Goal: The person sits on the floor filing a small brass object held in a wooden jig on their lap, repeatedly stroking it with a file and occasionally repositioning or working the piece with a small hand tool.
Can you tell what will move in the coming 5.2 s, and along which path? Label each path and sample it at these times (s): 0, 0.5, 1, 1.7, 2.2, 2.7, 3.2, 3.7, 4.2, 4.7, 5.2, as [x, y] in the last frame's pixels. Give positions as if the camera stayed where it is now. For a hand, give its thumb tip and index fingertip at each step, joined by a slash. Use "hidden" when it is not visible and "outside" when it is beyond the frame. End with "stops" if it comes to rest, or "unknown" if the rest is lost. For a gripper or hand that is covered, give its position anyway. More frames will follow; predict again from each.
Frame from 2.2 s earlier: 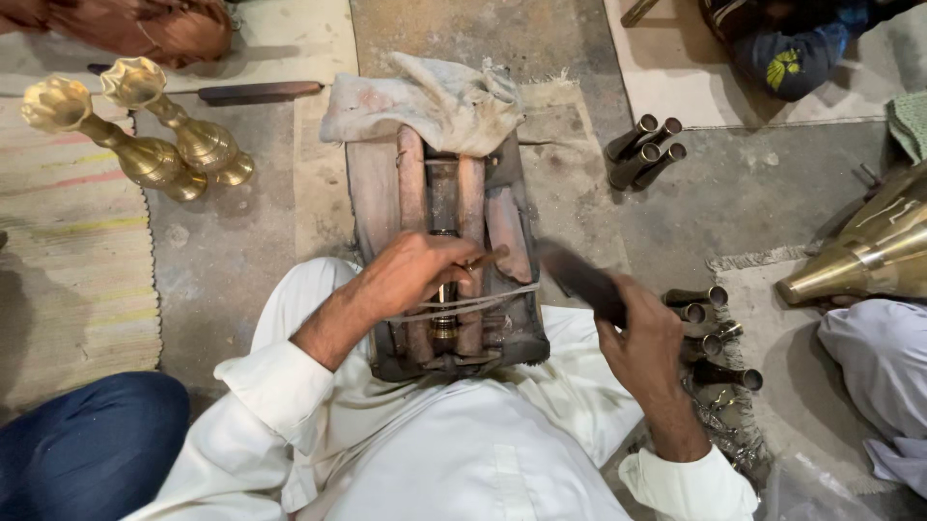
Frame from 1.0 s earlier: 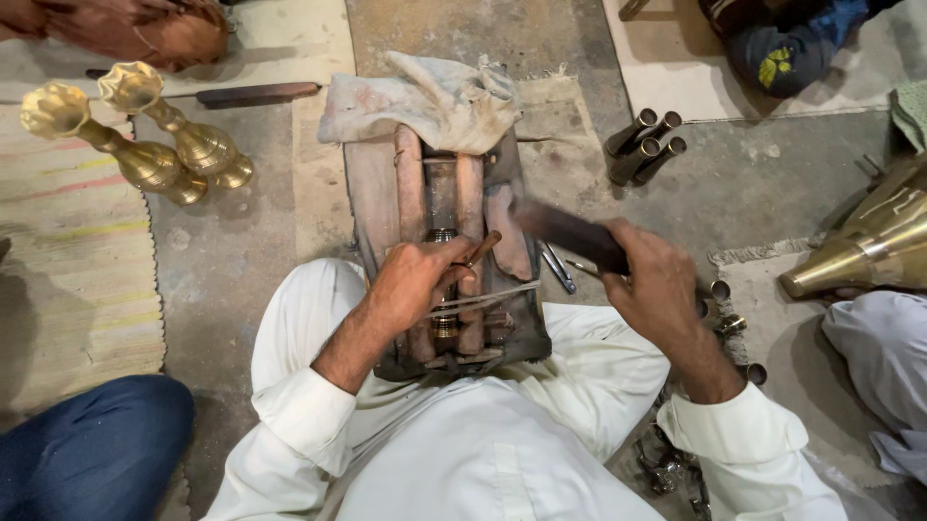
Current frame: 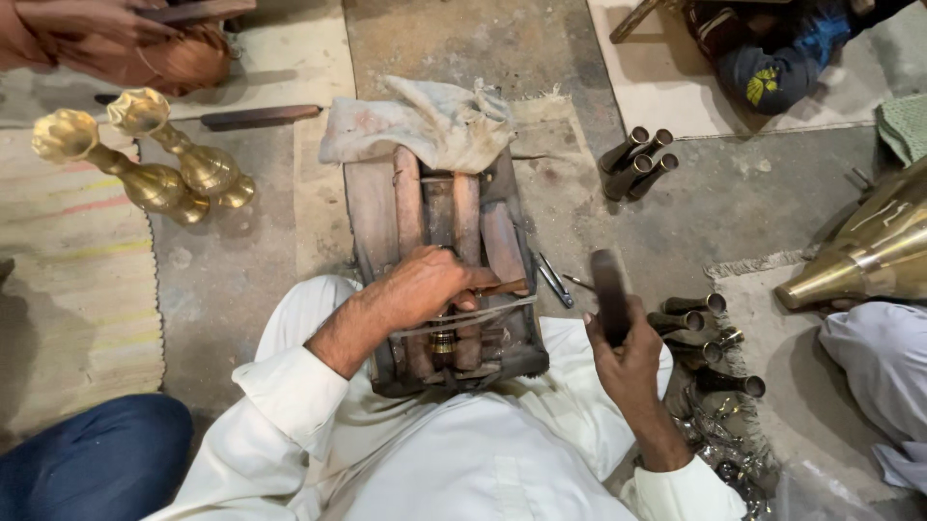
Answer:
dark wooden striking stick: [613, 301] [515, 250] [457, 248] [592, 270] [587, 282] [589, 258] [587, 211] [556, 250] [567, 232] [599, 239] [599, 282]
small engraving chisel: [492, 289] [382, 255] [377, 280] [479, 274] [474, 277] [465, 270] [455, 264] [420, 263] [428, 275] [458, 271] [452, 265]
left hand: [477, 301]/[497, 279] [408, 281]/[400, 256] [402, 307]/[394, 280] [465, 293]/[478, 268] [461, 287]/[474, 270] [457, 287]/[460, 263] [452, 284]/[452, 257] [440, 281]/[421, 275] [450, 284]/[434, 269] [456, 285]/[454, 263] [457, 280]/[457, 252]
right hand: [589, 328]/[602, 298] [499, 284]/[512, 266] [425, 269]/[454, 232] [573, 295]/[589, 260] [600, 302]/[590, 259] [598, 276]/[590, 232] [585, 246]/[598, 205] [557, 273]/[549, 235] [559, 237]/[528, 208] [594, 247]/[574, 209] [594, 300]/[590, 267]

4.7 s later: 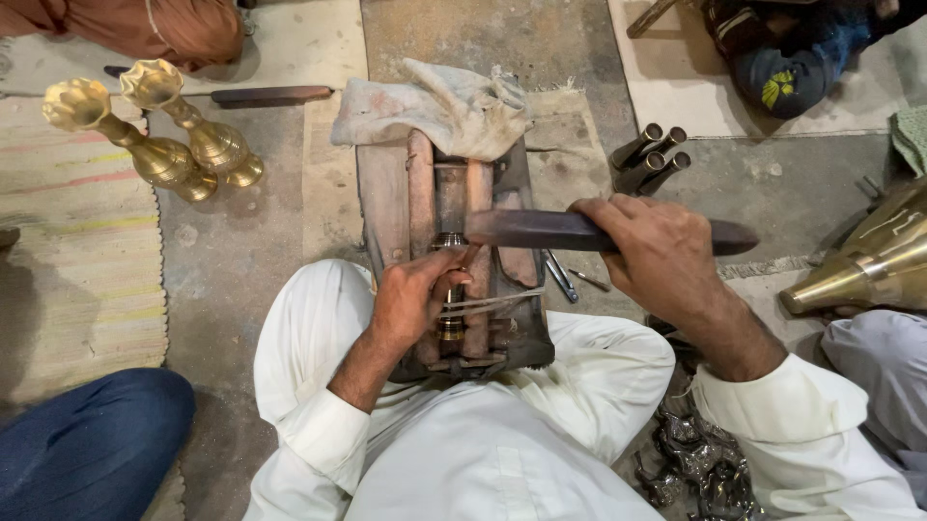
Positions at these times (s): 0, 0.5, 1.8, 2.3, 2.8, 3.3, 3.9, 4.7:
dark wooden striking stick: [611, 233] [606, 278] [593, 226] [574, 233] [586, 233] [603, 239] [580, 269] [588, 279]
small engraving chisel: [466, 259] [461, 253] [466, 250] [434, 256] [454, 257] [483, 253] [452, 224] [503, 248]
left hand: [463, 273]/[463, 251] [466, 268]/[467, 241] [467, 270]/[461, 248] [451, 268]/[434, 260] [460, 273]/[451, 250] [471, 270]/[478, 246] [467, 248]/[453, 220] [483, 265]/[490, 245]
right hand: [606, 241]/[588, 202] [601, 295]/[598, 261] [598, 253]/[586, 203] [576, 245]/[560, 205] [594, 246]/[584, 204] [617, 263]/[604, 216] [577, 299]/[585, 266] [592, 298]/[604, 261]

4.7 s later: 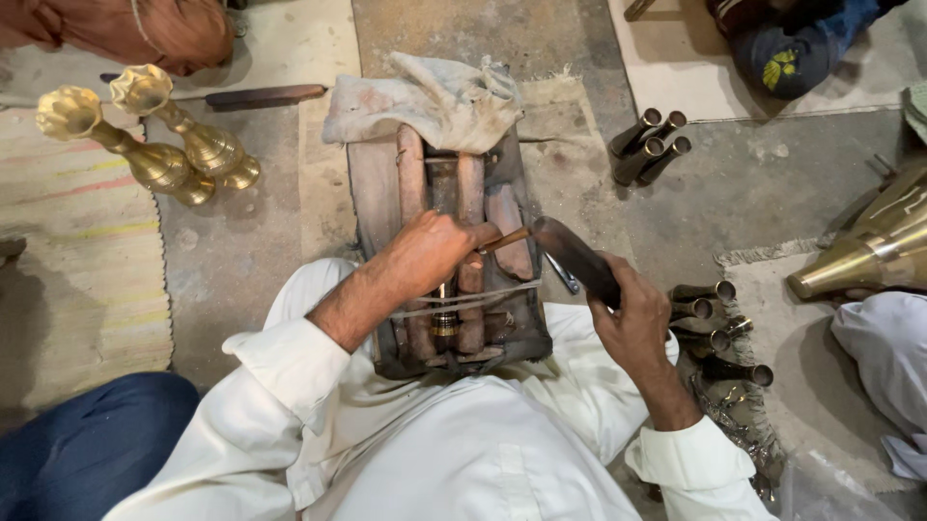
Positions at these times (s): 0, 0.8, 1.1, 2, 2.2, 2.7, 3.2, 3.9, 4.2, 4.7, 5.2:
dark wooden striking stick: [587, 269] [575, 203] [580, 206] [577, 227] [590, 226] [597, 234] [570, 258] [598, 225] [592, 202] [577, 202] [564, 204]
small engraving chisel: [500, 242] [458, 246] [445, 241] [443, 255] [453, 257] [436, 250] [485, 234] [465, 237] [445, 237] [430, 246] [428, 247]
left hand: [480, 259]/[487, 238] [458, 260]/[450, 240] [457, 257]/[440, 237] [455, 263]/[439, 255] [461, 265]/[451, 251] [455, 257]/[441, 243] [474, 255]/[477, 227] [464, 251]/[457, 232] [456, 248]/[442, 228] [453, 252]/[433, 242] [448, 253]/[428, 249]
right hand: [592, 289]/[602, 251] [585, 224]/[568, 178] [580, 221]/[557, 177] [579, 224]/[559, 194] [595, 229]/[570, 196] [596, 249]/[575, 210] [562, 284]/[575, 250] [604, 249]/[585, 192] [578, 217]/[552, 171] [568, 205]/[536, 171] [562, 207]/[535, 169]

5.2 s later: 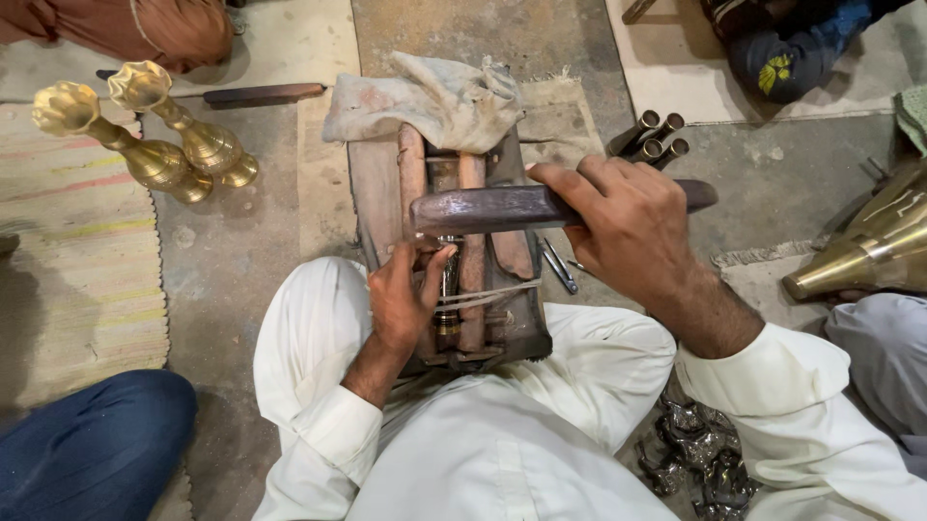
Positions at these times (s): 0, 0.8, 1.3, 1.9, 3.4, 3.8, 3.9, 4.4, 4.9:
dark wooden striking stick: [565, 204] [614, 229] [601, 244] [609, 227] [604, 254] [599, 258] [608, 286] [574, 373] [575, 368]
small engraving chisel: [427, 246] [469, 239] [483, 236] [467, 232] [492, 245] [461, 222] [416, 232] [384, 259] [408, 269]
left hand: [448, 252]/[427, 248] [460, 256]/[466, 230] [468, 255]/[476, 230] [462, 253]/[462, 224] [472, 260]/[487, 236] [454, 249]/[457, 225] [427, 251]/[422, 228] [411, 281]/[400, 260] [440, 282]/[425, 269]
right hand: [563, 206]/[537, 169] [608, 246]/[585, 194] [613, 268]/[602, 219] [606, 242]/[584, 193] [611, 272]/[609, 226] [598, 287]/[617, 251] [589, 287]/[598, 275] [537, 343]/[536, 336] [530, 337]/[533, 334]

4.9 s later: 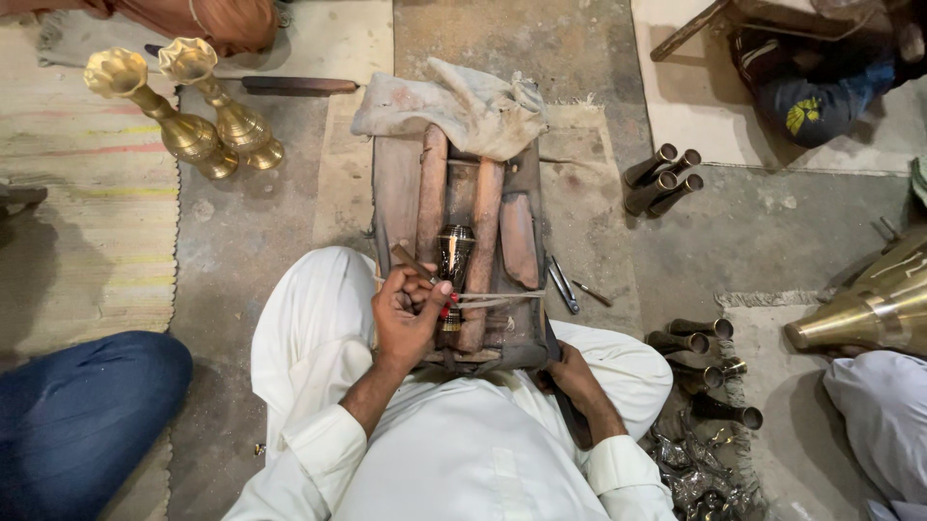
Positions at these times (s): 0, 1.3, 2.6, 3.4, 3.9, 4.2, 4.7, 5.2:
dark wooden striking stick: [568, 388] [598, 306] [541, 214] [612, 241] [624, 265] [655, 263] [580, 260] [474, 236]
small engraving chisel: [416, 266] [419, 255] [422, 276] [469, 264] [496, 264] [504, 267] [455, 245] [406, 256]
left hand: [446, 283]/[433, 269] [442, 274]/[431, 256] [452, 275]/[434, 272] [465, 278]/[470, 253] [483, 280]/[491, 261] [484, 285]/[497, 265] [463, 269]/[455, 241] [431, 279]/[418, 255]
right hand: [527, 351]/[529, 349] [580, 314]/[572, 294] [541, 221]/[516, 188] [604, 250]/[579, 211] [624, 283]/[627, 252] [615, 291]/[634, 266] [564, 296]/[577, 276] [444, 256]/[473, 222]

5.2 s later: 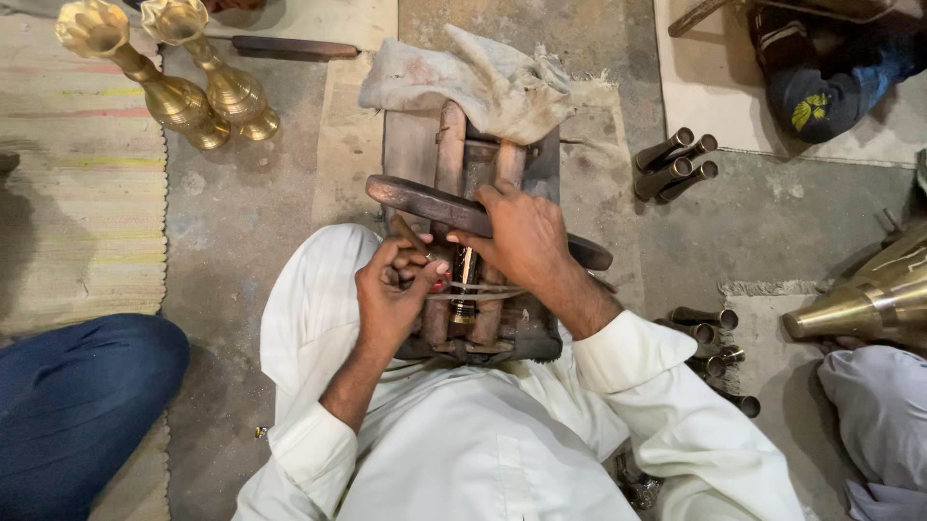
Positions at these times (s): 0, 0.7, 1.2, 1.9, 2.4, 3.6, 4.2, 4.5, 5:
dark wooden striking stick: [487, 221] [561, 202] [543, 201] [520, 198] [572, 208] [641, 235] [487, 225] [496, 221] [576, 240]
small engraving chisel: [414, 240] [427, 266] [426, 273] [425, 266] [424, 270] [495, 244] [400, 243] [404, 237] [452, 238]
left hand: [440, 265]/[427, 240] [457, 267]/[439, 266] [459, 269]/[442, 267] [459, 268]/[437, 269] [458, 262]/[441, 262] [485, 259]/[491, 235] [424, 271]/[414, 245] [430, 263]/[420, 243] [467, 254]/[448, 243]
right hand: [455, 242]/[485, 206] [539, 210]/[513, 184] [523, 216]/[496, 185] [522, 207]/[502, 164] [548, 216]/[524, 193] [633, 251]/[625, 204] [451, 238]/[486, 208] [460, 243]/[496, 210] [561, 256]/[563, 208]

